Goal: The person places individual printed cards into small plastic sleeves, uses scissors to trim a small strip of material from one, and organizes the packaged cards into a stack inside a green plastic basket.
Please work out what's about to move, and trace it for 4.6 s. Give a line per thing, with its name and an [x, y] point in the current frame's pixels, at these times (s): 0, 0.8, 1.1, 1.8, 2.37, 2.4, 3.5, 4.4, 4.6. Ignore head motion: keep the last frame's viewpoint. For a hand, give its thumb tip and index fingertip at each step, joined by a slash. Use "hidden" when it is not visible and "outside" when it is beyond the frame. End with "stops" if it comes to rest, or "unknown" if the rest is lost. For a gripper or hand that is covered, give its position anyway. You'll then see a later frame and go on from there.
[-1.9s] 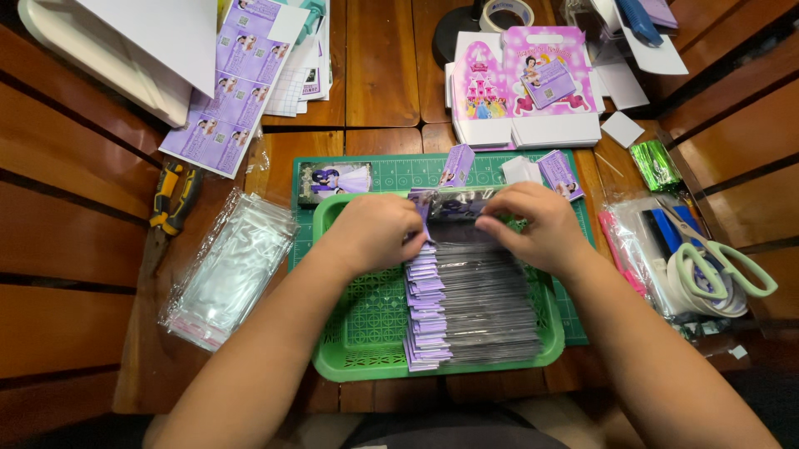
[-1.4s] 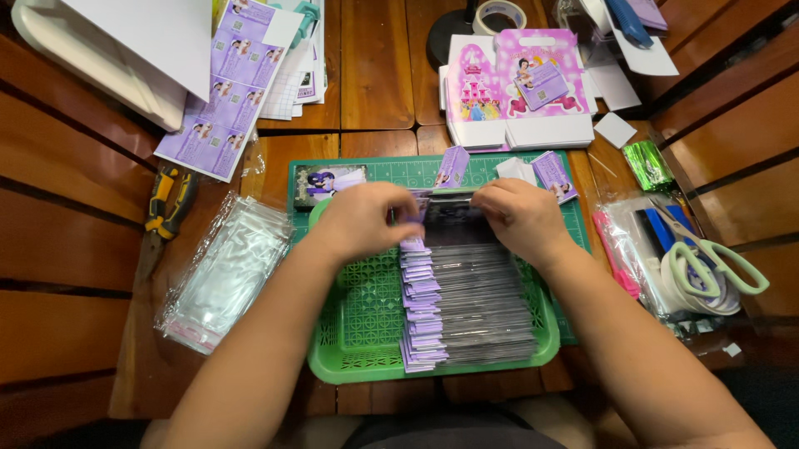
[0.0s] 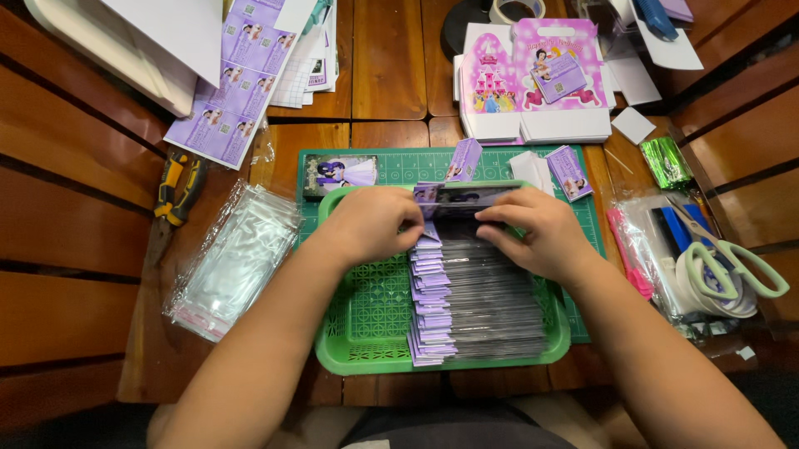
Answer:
left hand: [421, 232]/[415, 230] [423, 249]/[422, 241] [421, 243]/[422, 236] [430, 221]/[420, 221] [428, 250]/[427, 239] [426, 252]/[426, 242] [420, 251]/[420, 244] [428, 215]/[420, 216] [424, 252]/[422, 246]
right hand: [480, 228]/[479, 221] [492, 197]/[484, 202] [487, 219]/[482, 214] [480, 242]/[478, 217] [489, 200]/[489, 198] stops

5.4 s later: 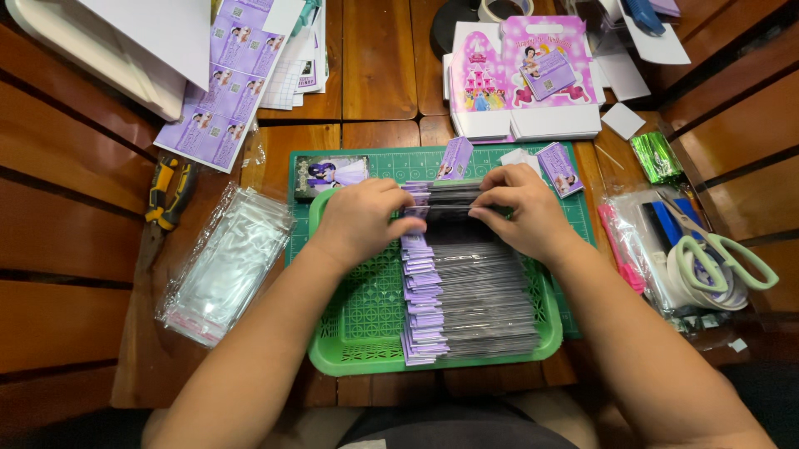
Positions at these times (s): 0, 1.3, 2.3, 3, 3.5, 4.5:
left hand: [420, 221]/[407, 209] [407, 235]/[403, 236] [405, 248]/[409, 243] [415, 242]/[415, 237] [405, 206]/[398, 195] [416, 244]/[404, 246]
right hand: [475, 211]/[478, 206] [468, 235]/[472, 211] [484, 225]/[471, 206] [476, 229]/[470, 208] [471, 200]/[482, 195] [470, 236]/[469, 228]

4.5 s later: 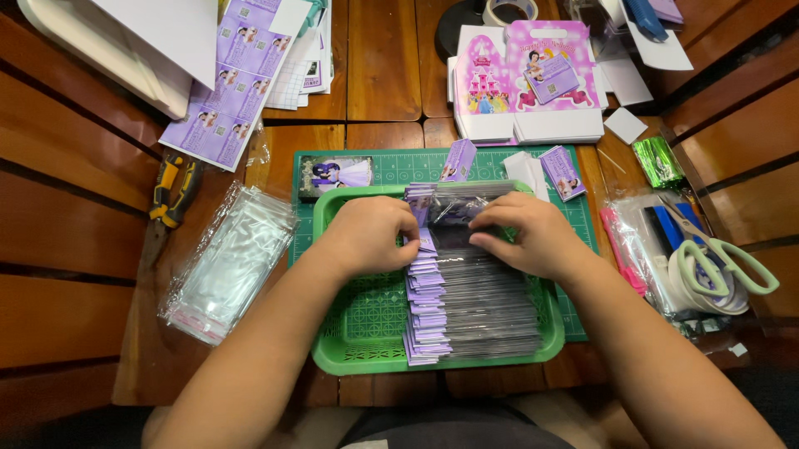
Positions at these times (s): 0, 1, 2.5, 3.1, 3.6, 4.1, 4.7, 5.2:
left hand: [420, 245]/[407, 247] [404, 249]/[409, 248] [413, 217]/[405, 207] [428, 233]/[421, 231] [407, 246]/[406, 246] [413, 253]/[412, 247] [413, 257]/[416, 250] [415, 248]/[400, 248]
right hand: [473, 237]/[473, 229] [474, 206]/[472, 207] [481, 252]/[475, 237] [482, 245]/[477, 223] [487, 210]/[478, 207] [490, 213]/[479, 208] [490, 211]/[477, 206] [483, 225]/[473, 204]

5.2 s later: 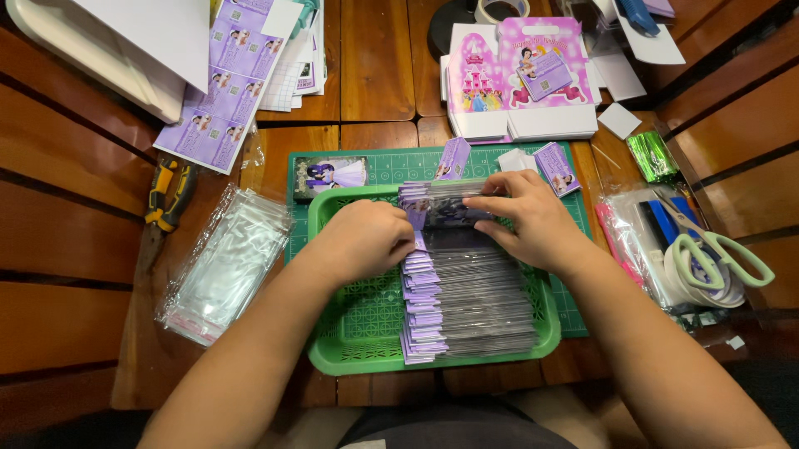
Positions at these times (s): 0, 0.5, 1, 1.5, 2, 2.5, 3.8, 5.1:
left hand: [410, 248]/[395, 248] [408, 208]/[399, 209] [414, 250]/[420, 225] [426, 226]/[423, 213] [418, 263]/[421, 249] [418, 263]/[422, 250] [426, 247]/[426, 218] [413, 221]/[408, 217]
right hand: [477, 223]/[467, 202] [471, 218]/[472, 208] [470, 244]/[474, 208] [470, 213]/[486, 202] [501, 252]/[496, 234] [508, 251]/[505, 245] [501, 239]/[501, 236] [523, 253]/[516, 245]

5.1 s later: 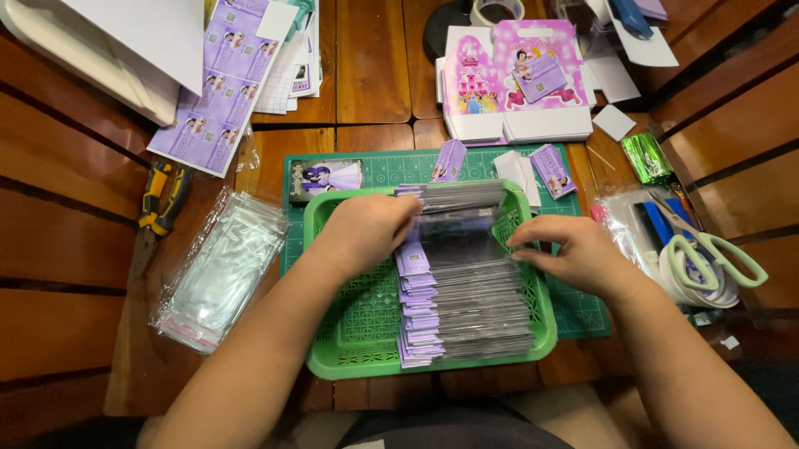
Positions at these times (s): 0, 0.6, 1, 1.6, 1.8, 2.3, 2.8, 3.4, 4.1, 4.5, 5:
left hand: [409, 224]/[403, 221] [412, 222]/[404, 210] [417, 269]/[421, 264] [421, 246]/[405, 250] [418, 227]/[407, 230] [409, 219]/[398, 214] [407, 266]/[406, 262] [410, 219]/[402, 218] [403, 277]/[407, 268] [413, 250]/[408, 246] [412, 246]/[398, 237]
right hand: [518, 256]/[512, 248] [512, 261]/[503, 255] [513, 257]/[503, 253] [515, 251]/[501, 238] [510, 240]/[506, 226] [519, 260]/[508, 249] [512, 254]/[504, 249] [511, 260]/[503, 244] [509, 259]/[504, 252] [519, 258]/[510, 249] [508, 263]/[502, 246]

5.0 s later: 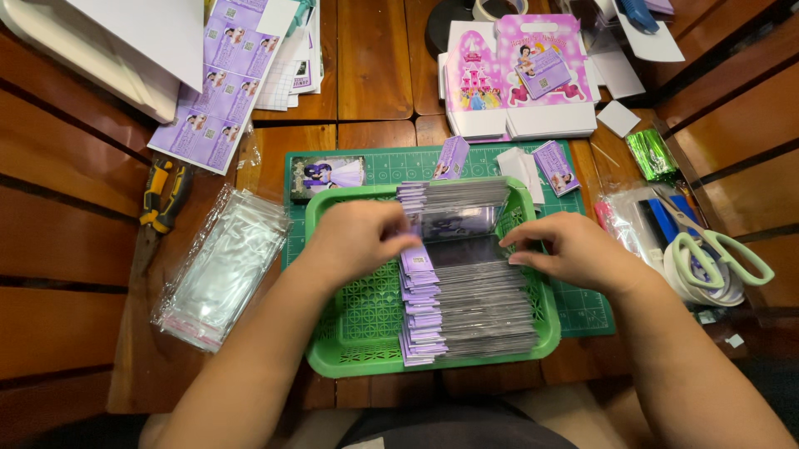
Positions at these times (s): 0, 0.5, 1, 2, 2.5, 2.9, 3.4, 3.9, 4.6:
left hand: [416, 245]/[401, 235] [406, 274]/[412, 259] [409, 280]/[415, 258] [405, 270]/[412, 264] [416, 235]/[411, 238] [412, 225]/[410, 226] [406, 275]/[413, 271] [406, 281]/[418, 279] [406, 274]/[416, 278]
right hand: [512, 261]/[506, 244] [519, 263]/[506, 242] [518, 254]/[515, 250] [519, 257]/[514, 251] [521, 244]/[511, 233] [509, 235]/[501, 222] stops

